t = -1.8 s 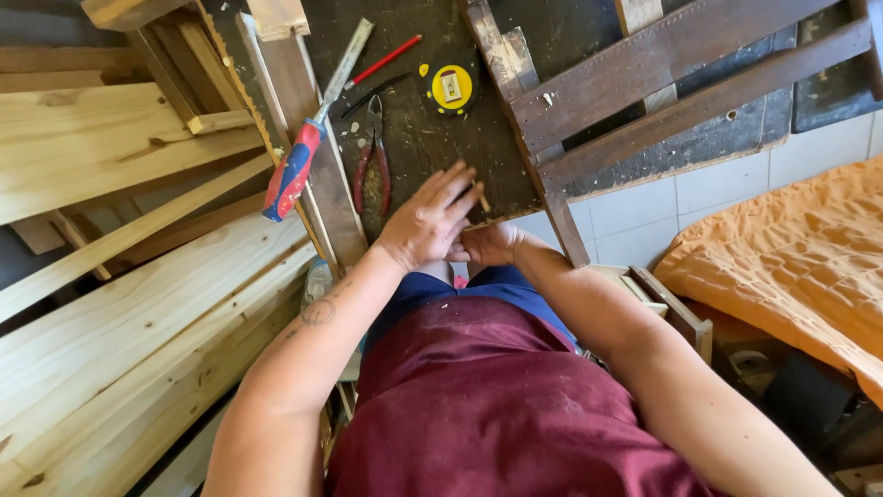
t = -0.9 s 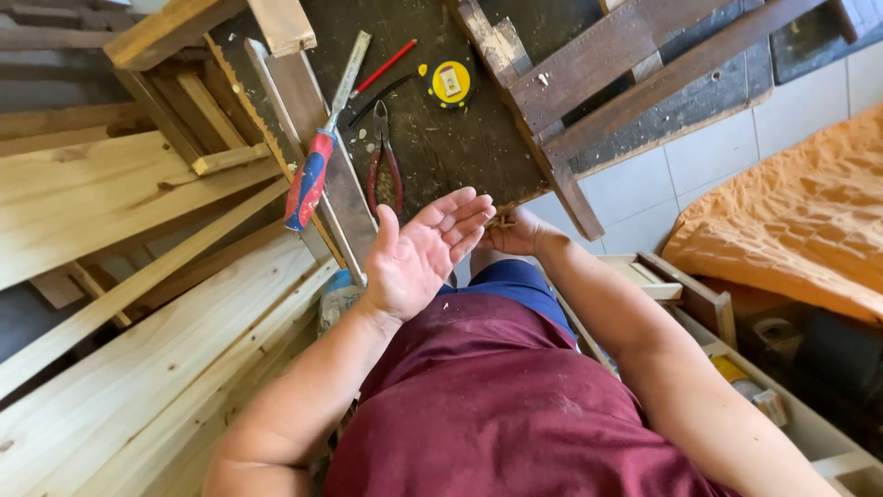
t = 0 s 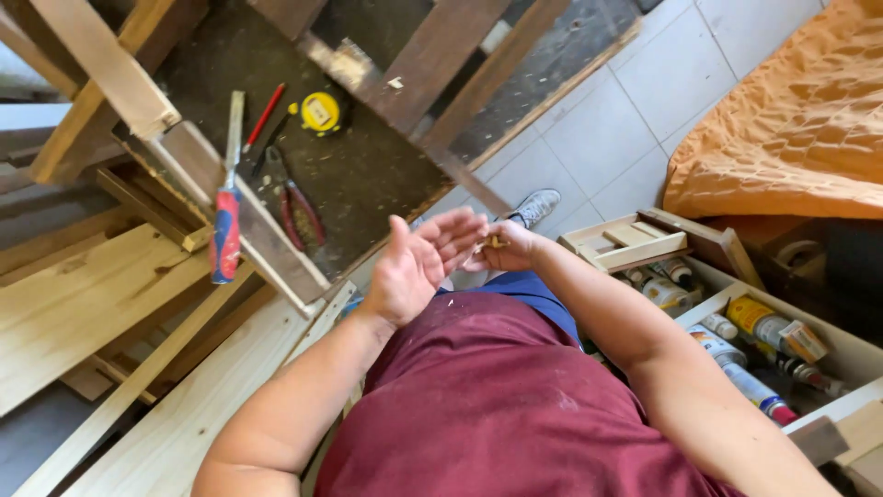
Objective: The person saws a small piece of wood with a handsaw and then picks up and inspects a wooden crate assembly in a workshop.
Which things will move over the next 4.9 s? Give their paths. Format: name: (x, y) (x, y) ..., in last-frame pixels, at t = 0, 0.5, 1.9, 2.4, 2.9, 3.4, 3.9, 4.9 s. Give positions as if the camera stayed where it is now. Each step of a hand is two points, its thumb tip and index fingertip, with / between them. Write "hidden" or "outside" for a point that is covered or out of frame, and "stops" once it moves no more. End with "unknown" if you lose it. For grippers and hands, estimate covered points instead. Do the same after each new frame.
bunch of thin wood splinters: (493, 243) (736, 200) outside outside hidden hidden hidden outside
left hand: (390, 214)/(471, 209) (861, 51)/outside outside outside outside outside outside outside
right hand: (476, 232)/(461, 240) (739, 181)/(705, 182) outside outside outside outside outside outside

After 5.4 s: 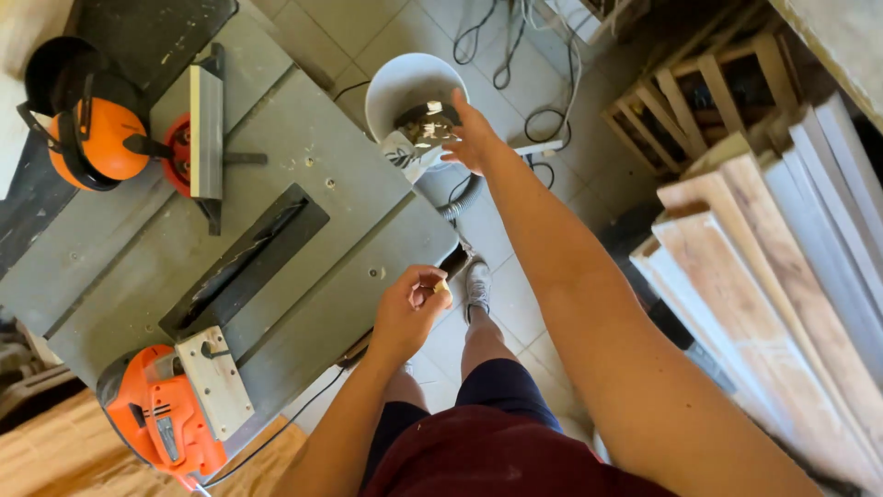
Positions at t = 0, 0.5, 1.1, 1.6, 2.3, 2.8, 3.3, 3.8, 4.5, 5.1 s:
left hand: (446, 299)/(443, 279) (419, 134)/(372, 112) (452, 359)/(424, 371) outside outside outside outside outside (44, 374)/(41, 376) (60, 328)/(40, 331)
right hand: (455, 85)/(460, 112) (507, 231)/(505, 241) (414, 326)/(409, 333) outside outside outside outside outside (77, 365)/(89, 362) (131, 363)/(142, 365)

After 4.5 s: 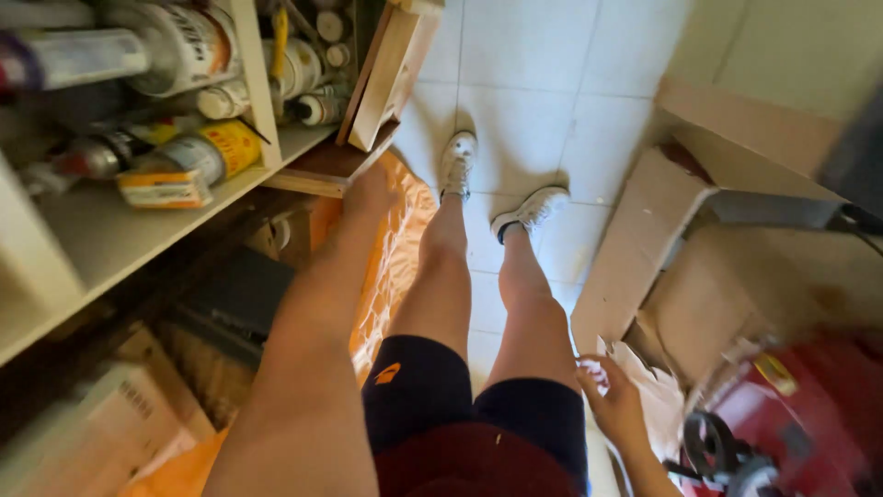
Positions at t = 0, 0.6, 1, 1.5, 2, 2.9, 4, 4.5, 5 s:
wooden crate assembly with chipboard slats: (393, 69) (404, 52) (457, 64) (528, 174) (528, 303) outside outside outside outside
left hand: (397, 193)/(385, 186) (400, 95)/(371, 69) (427, 116)/(405, 80) (454, 223)/(455, 166) (414, 389)/(418, 308) outside outside unknown
right hand: (580, 372)/(578, 364) (567, 351)/(561, 349) (574, 350)/(569, 350) (597, 351)/(612, 329) (651, 390)/(712, 367) outside outside outside outside

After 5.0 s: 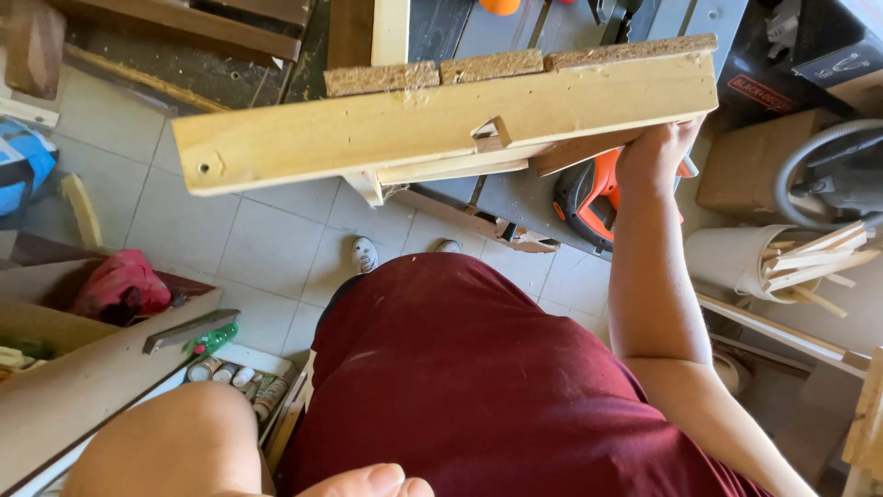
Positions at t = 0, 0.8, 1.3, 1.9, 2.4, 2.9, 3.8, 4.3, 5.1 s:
wooden crate assembly with chipboard slats: (462, 121) (487, 115) (492, 125) (494, 129) (498, 184) (489, 157) (466, 98) (461, 82) (478, 109)
right hand: (657, 89)/(630, 53) (657, 99)/(622, 54) (676, 102)/(629, 60) (692, 142)/(626, 86) (694, 212)/(622, 135) (705, 207)/(602, 140) (643, 121)/(626, 30) (614, 113)/(629, 19) (550, 169)/(586, 114)

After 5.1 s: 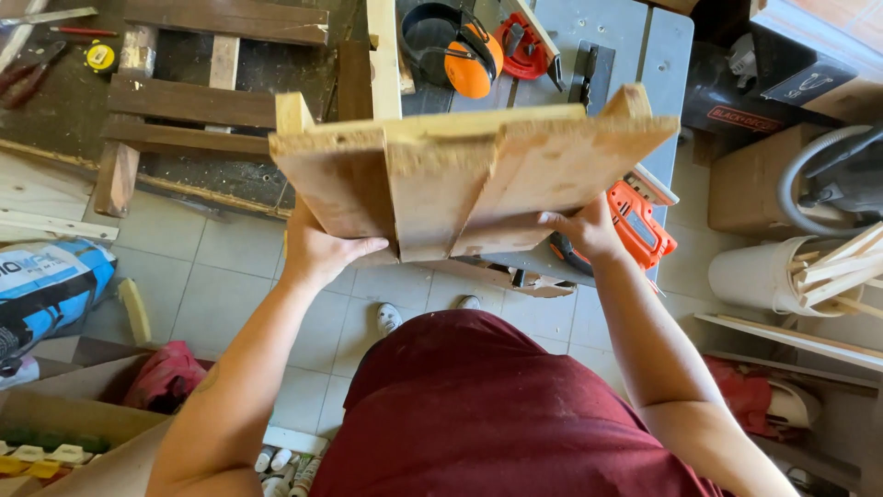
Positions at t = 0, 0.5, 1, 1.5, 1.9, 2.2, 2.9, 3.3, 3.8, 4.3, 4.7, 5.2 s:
wooden crate assembly with chipboard slats: (462, 177) (481, 206) (479, 216) (474, 259) (461, 267) (455, 265) (467, 264) (469, 256) (477, 232) (485, 199) (487, 189) (480, 187)
left hand: (376, 241)/(334, 187) (401, 228)/(368, 210) (410, 236)/(375, 216) (407, 254)/(378, 215) (406, 270)/(378, 231) (407, 280)/(383, 238) (358, 276)/(323, 237) (369, 254)/(323, 204) (386, 254)/(327, 180) (439, 218)/(424, 160) (447, 190)/(423, 151) (446, 179)/(422, 141)
right hand: (535, 217)/(558, 167) (541, 231)/(553, 213) (534, 236)/(545, 218) (542, 236)/(558, 195) (576, 248)/(554, 213) (581, 243)/(555, 215) (579, 282)/(574, 229) (590, 273)/(577, 246) (571, 254)/(579, 211) (578, 216)/(580, 176) (584, 198)/(580, 163) (497, 185)/(537, 155)

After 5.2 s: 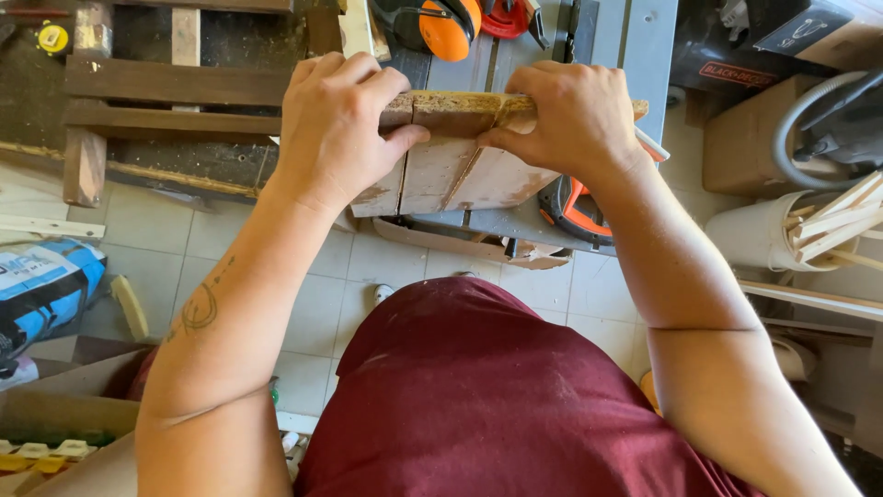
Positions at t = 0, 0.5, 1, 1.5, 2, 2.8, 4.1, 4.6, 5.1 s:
wooden crate assembly with chipboard slats: (462, 141) (454, 139) (456, 139) (449, 136) (446, 137) (448, 168) (440, 185) (436, 145) (443, 159)
left hand: (426, 134)/(396, 92) (424, 137)/(401, 92) (423, 128)/(400, 88) (423, 122)/(397, 79) (411, 125)/(385, 77) (409, 176)/(386, 148) (398, 249)/(381, 226) (400, 180)/(356, 96) (377, 218)/(312, 156)
right hand: (480, 139)/(520, 104) (486, 134)/(518, 103) (488, 129)/(521, 99) (484, 122)/(522, 87) (474, 123)/(512, 85) (472, 175)/(514, 153) (485, 221)/(497, 199) (462, 149)/(505, 120) (473, 160)/(497, 117)

